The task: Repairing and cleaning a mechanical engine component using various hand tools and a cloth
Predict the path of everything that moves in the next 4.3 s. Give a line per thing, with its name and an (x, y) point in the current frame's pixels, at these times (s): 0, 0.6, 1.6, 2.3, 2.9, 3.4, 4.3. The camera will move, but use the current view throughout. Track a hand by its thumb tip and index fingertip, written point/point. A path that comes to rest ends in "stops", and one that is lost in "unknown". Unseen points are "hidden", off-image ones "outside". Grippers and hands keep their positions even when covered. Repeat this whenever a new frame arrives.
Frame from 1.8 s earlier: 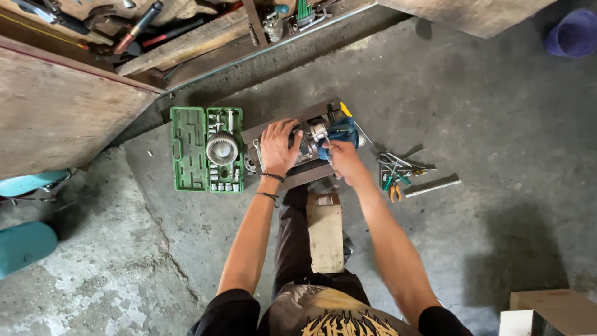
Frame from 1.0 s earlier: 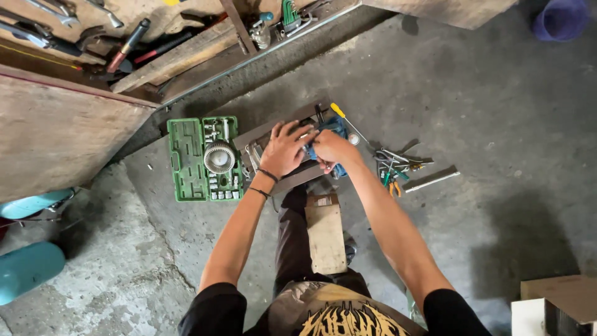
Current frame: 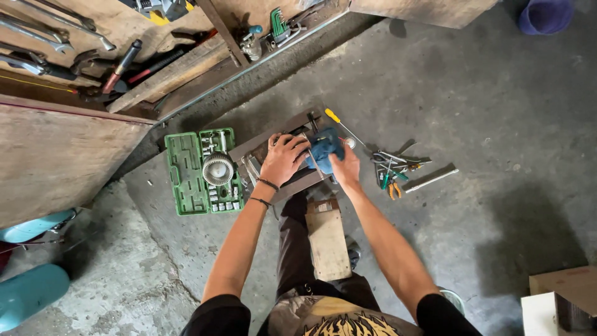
metal engine component (pump): (292, 157) (292, 160) (290, 157) (288, 157) (282, 159) stops
blue cloth: (325, 149) (347, 181) (309, 167) (303, 183) (303, 186) stops
L-shaped metal hex wrench: (314, 161) (315, 166) hidden hidden hidden hidden (304, 151)
left hand: (307, 153)/(309, 145) (305, 153)/(308, 146) (301, 155)/(308, 146) (302, 155)/(305, 146) (285, 144)/(268, 143) (285, 147)/(264, 146) (286, 150)/(265, 147)
right hand: (330, 155)/(337, 148) (369, 176)/(365, 165) (324, 164)/(327, 147) (299, 162)/(312, 166) (299, 165)/(315, 164) (297, 168)/(315, 169) (301, 172)/(315, 177)

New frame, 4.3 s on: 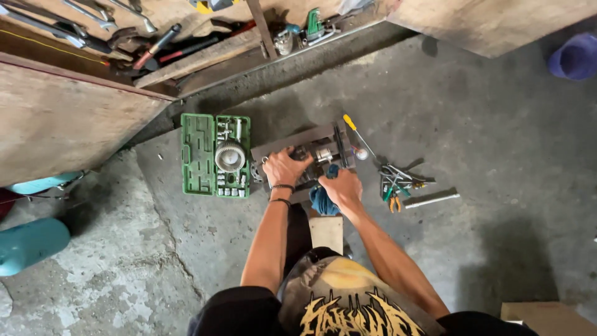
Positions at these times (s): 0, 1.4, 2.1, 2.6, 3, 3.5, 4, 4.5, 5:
left hand: (310, 156)/(290, 149) (289, 144)/(284, 147) (290, 148)/(285, 151) (293, 143)/(284, 152) (291, 140)/(283, 148) (290, 139)/(284, 147) (289, 142)/(283, 149) (294, 146)/(283, 156) (327, 164)/(310, 139)

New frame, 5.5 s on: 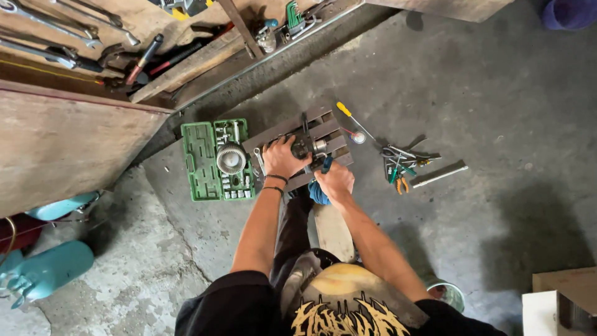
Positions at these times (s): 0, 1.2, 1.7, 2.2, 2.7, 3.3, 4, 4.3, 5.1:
blue cloth: (319, 190) (309, 189) (302, 192) (309, 182) (313, 170) (341, 167) (326, 148) stops
L-shaped metal hex wrench: (323, 156) hidden hidden hidden (321, 144) (324, 142) (327, 140) (329, 140) (349, 127)
left hand: (309, 157)/(294, 137) (306, 145)/(288, 136) (301, 139)/(283, 139) (305, 141)/(285, 141) (308, 139)/(286, 140) (302, 136)/(289, 135) (301, 137)/(290, 134) (302, 139)/(291, 136) (310, 160)/(295, 125)
right hand: (319, 173)/(326, 174) (314, 165)/(324, 166) (318, 162)/(326, 162) (319, 163)/(328, 164) (324, 151)/(335, 157) (348, 151)/(355, 156) (334, 133)/(340, 132) (334, 127)/(338, 128) (361, 119)/(352, 120)

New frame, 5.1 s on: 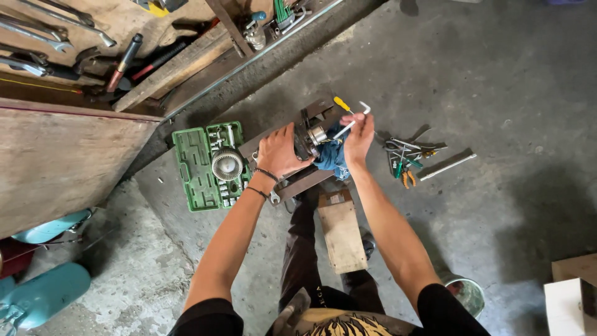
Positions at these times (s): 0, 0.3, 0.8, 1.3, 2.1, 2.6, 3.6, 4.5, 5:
metal engine component (pump): (300, 146) (300, 144) (302, 147) (288, 158) (286, 165) (288, 153) (297, 144) (295, 150) (298, 150)
L-shaped metal hex wrench: (350, 124) (342, 118) (325, 124) (307, 131) (295, 143) (319, 128) (327, 119) (329, 124) (321, 130)
left hand: (310, 162)/(292, 125) (312, 159)/(292, 122) (312, 162)/(295, 126) (289, 179)/(269, 153) (297, 182)/(273, 157) (294, 172)/(276, 142) (305, 118)/(296, 110) (297, 129)/(283, 131) (294, 128)/(283, 126)
right hand: (363, 115)/(353, 117) (325, 123)/(339, 130) (314, 129)/(321, 139) (290, 147)/(310, 149) (284, 159)/(305, 149) (305, 139)/(318, 150) (325, 123)/(330, 139) (320, 126)/(330, 130) (326, 134)/(323, 129)

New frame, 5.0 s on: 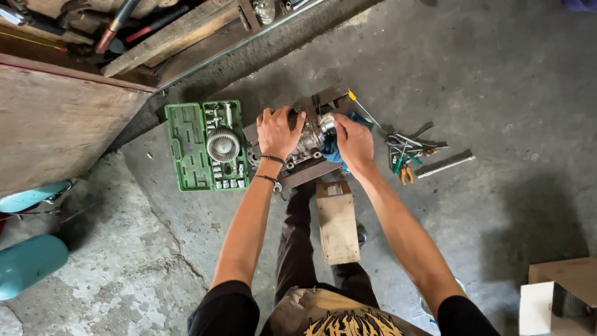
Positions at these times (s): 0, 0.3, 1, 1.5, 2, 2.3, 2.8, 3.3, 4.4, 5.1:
L-shaped metal hex wrench: (332, 120) (331, 121) (346, 112) (331, 125) (343, 118) (342, 118) (330, 127) (337, 126) (329, 124) (335, 127)
right hand: (336, 125)/(333, 119) (333, 125)/(329, 118) (350, 123)/(344, 116) (336, 131)/(333, 126) (346, 127)/(343, 119) (345, 126)/(341, 119) (331, 132)/(327, 127) (338, 133)/(335, 127) (335, 131)/(340, 138) (342, 129)/(349, 134)

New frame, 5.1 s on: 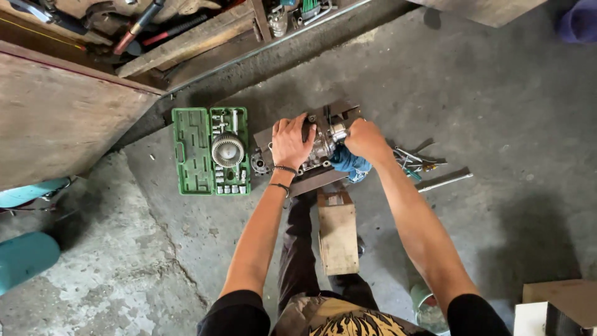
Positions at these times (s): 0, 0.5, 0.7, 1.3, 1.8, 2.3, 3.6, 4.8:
metal engine component (pump): (315, 145) (316, 144) (315, 145) (314, 145) (314, 149) (310, 149) (304, 154) (300, 146)
L-shaped metal hex wrench: (343, 134) (338, 135) (337, 136) (333, 138) (330, 140) hidden hidden hidden
left hand: (314, 128)/(305, 116) (313, 128)/(305, 116) (313, 127)/(304, 115) (310, 128)/(305, 114) (310, 129)/(303, 115) (311, 128)/(301, 111) (306, 122)/(300, 127) (301, 120)/(302, 120)
right hand: (350, 137)/(356, 142) (348, 137)/(353, 138) (341, 132)/(344, 136) (334, 139)/(338, 145) (334, 140)/(338, 148) (321, 133)/(328, 140) (326, 156)/(330, 158) (326, 165)/(332, 161)

